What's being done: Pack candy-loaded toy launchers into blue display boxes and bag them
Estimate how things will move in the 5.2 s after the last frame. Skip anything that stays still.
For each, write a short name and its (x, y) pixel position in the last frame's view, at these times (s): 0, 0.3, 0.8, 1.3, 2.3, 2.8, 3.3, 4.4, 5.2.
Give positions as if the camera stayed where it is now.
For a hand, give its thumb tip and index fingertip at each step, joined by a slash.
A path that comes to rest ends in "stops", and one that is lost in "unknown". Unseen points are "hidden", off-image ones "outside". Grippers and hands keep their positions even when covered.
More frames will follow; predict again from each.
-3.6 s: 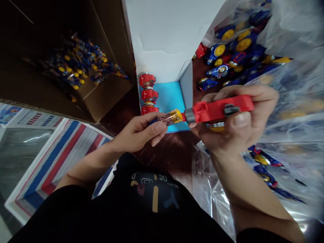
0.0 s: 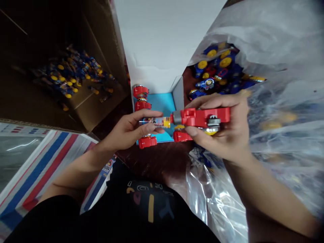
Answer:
red toy launcher: (204, 119) (201, 135) (192, 126) (202, 107) (179, 119) (178, 116) stops
blue toy launcher: hidden hidden hidden hidden hidden hidden hidden (194, 101) (158, 96)
candy tube with yellow cap: (157, 122) (160, 135) (153, 126) (179, 111) hidden hidden hidden hidden hidden
candy tube with yellow cap: hidden hidden hidden hidden hidden hidden (136, 95) (163, 108) hidden
left hand: (154, 127)/(158, 114) (162, 143)/(173, 128) (157, 134)/(164, 121) (158, 111)/(163, 96) (154, 108)/(160, 100) (107, 88)/(105, 81) (134, 100)/(136, 87) (168, 116)/(171, 102) (131, 81)/(135, 78)
right hand: (189, 125)/(206, 113) (181, 143)/(201, 131) (196, 136)/(210, 108) (207, 117)/(203, 102) (189, 124)/(179, 116) (194, 102)/(190, 95) unknown

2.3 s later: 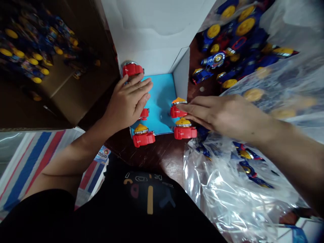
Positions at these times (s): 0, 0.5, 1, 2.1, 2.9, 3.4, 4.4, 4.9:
blue toy launcher: hidden hidden hidden (209, 87) (152, 79) (154, 74) stops
blue toy launcher: hidden hidden hidden hidden hidden hidden (203, 134) (198, 139)
candy tube with yellow cap: hidden hidden (120, 78) (160, 98) hidden hidden hidden hidden
candy tube with yellow cap: hidden hidden hidden hidden hidden hidden (124, 111) (164, 145)
left hand: (148, 96)/(156, 85) (86, 69)/(82, 59) (118, 87)/(119, 65) (168, 111)/(171, 88) (113, 57)/(120, 51) (93, 69)/(93, 68) (145, 117)/(134, 109) (160, 144)/(182, 139)
right hand: (192, 116)/(179, 105) (194, 84)/(190, 76) unknown

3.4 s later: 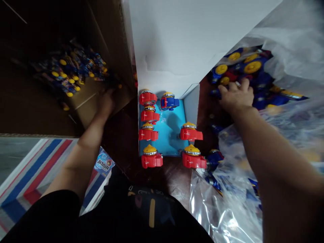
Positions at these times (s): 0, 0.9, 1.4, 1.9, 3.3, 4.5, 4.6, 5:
blue toy launcher: hidden (218, 172) (213, 177) (226, 154) (194, 103) (186, 98) stops
candy tube with yellow cap: hidden (144, 136) (176, 173) (163, 147) hidden hidden hidden hidden
candy tube with yellow cap: hidden hidden hidden hidden hidden hidden (115, 88) (151, 115)
left hand: (118, 90)/(117, 88) (161, 145)/(152, 134) (171, 171)/(194, 171) (177, 162)/(171, 157) (172, 106)/(171, 104) unknown
right hand: (213, 93)/(218, 90) (202, 172)/(207, 152) (192, 177)/(193, 167) (224, 158)/(255, 145) (200, 113)/(195, 104) (211, 116)/(213, 107) (214, 122)/(213, 110) (273, 129)/(293, 86)

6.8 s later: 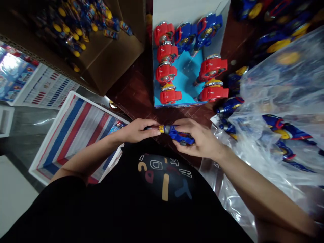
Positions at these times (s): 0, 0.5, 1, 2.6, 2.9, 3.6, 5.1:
red toy launcher: (213, 68) (213, 68) (213, 68) (213, 68) (213, 68) (213, 68) (221, 58)
blue toy launcher: (180, 136) (219, 115) hidden (191, 45) stops
blue toy launcher: hidden hidden hidden hidden (257, 22) (234, 60) (202, 66)
candy tube with yellow cap: (154, 128) (172, 111) hidden hidden hidden hidden hidden
candy tube with yellow cap: hidden hidden hidden (155, 20) (179, 54) (202, 63) hidden
left hand: (161, 134)/(160, 133) (176, 120)/(180, 109) (196, 44)/(198, 27) (155, 24)/(145, 18) (195, 54)/(197, 47) (187, 54)/(195, 26) (197, 72)/(203, 68)
right hand: (175, 142)/(176, 131) (199, 145)/(233, 83) unknown

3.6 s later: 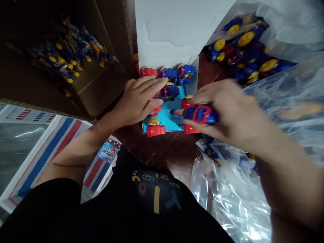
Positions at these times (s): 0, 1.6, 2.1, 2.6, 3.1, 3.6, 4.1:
red toy launcher: (187, 103) (194, 103) stops
blue toy launcher: (200, 114) (180, 106) (172, 105) stops
blue toy launcher: hidden hidden hidden (201, 87) (264, 72) (226, 133) (214, 136)
candy tube with yellow cap: hidden hidden hidden hidden (136, 88) (173, 125) (165, 129)
left hand: (165, 104)/(171, 81) (177, 112)/(181, 108) (106, 65)/(99, 58) (120, 66)/(115, 72) (140, 91)/(142, 83) (182, 134)/(188, 125) (171, 132)/(164, 142)
right hand: (185, 122)/(187, 102) (196, 110)/(189, 101) unknown

